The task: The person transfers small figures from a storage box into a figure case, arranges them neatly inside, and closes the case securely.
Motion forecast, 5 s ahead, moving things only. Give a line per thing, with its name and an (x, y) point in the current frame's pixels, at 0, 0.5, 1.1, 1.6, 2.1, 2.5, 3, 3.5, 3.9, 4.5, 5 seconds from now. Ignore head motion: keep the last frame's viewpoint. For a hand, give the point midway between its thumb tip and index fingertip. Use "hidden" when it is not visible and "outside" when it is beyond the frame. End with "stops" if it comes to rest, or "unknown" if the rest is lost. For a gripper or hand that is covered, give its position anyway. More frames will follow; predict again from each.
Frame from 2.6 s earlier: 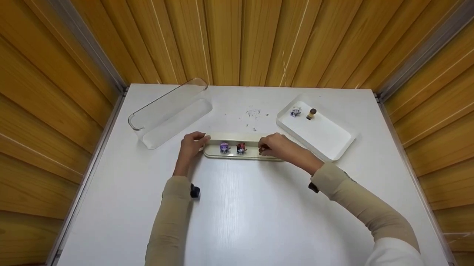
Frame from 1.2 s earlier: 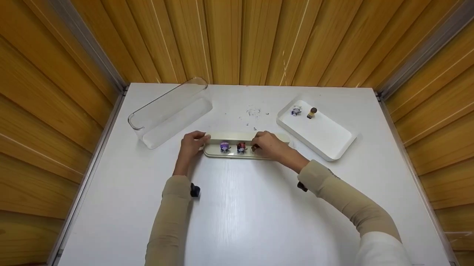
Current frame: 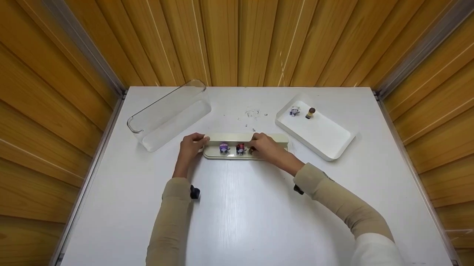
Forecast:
right hand: (253, 152) (255, 151) (255, 151) (264, 145) (287, 127) (306, 118) (318, 117) (318, 117) (316, 114) (313, 114) (313, 115)

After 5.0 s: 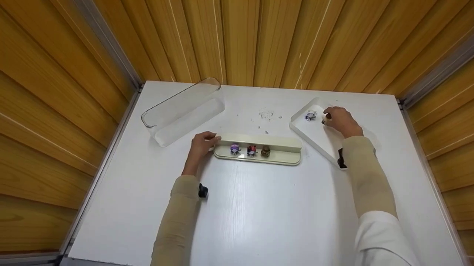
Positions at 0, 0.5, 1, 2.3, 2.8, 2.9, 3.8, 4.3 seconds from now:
brown-haired figure in yellow top: (326, 119) (324, 120) (325, 120) (329, 130) (323, 139) (322, 140) (314, 141) (311, 142)
right hand: (329, 121) (327, 121) (329, 122) (332, 133) (327, 141) (325, 142) (317, 145) (315, 146)

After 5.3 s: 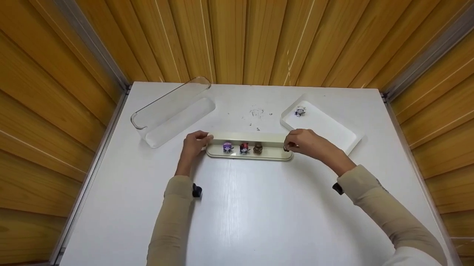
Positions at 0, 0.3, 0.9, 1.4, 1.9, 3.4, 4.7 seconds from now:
brown-haired figure in yellow top: (287, 147) (281, 150) (277, 156) (276, 155) (272, 152) (269, 149) (270, 149)
right hand: (292, 151) (285, 153) (281, 161) (279, 160) (275, 157) (270, 150) (298, 122)

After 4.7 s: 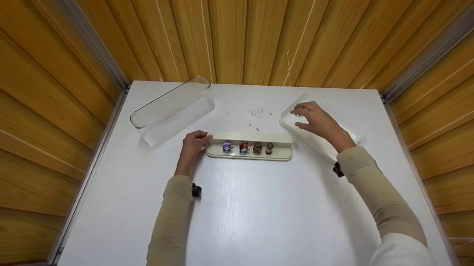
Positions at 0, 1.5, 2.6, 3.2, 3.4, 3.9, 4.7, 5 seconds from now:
white and purple figure: (298, 113) (298, 113) (299, 110) (300, 117) (303, 117) (308, 119) (306, 126) (299, 132)
right hand: (297, 122) (307, 116) (301, 114) (304, 123) (306, 122) (310, 123) (304, 129) (297, 134)

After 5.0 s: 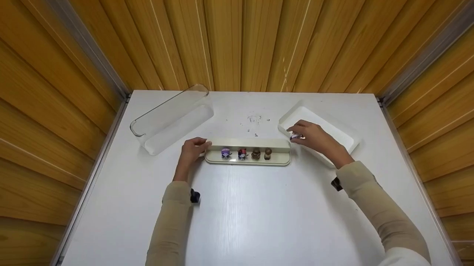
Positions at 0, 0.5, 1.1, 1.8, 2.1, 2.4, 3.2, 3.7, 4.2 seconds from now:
white and purple figure: (295, 137) (284, 147) (280, 152) (280, 155) (279, 154) (277, 153) (274, 152) stops
right hand: (294, 139) (284, 153) (281, 156) (281, 159) (281, 157) (279, 157) stops

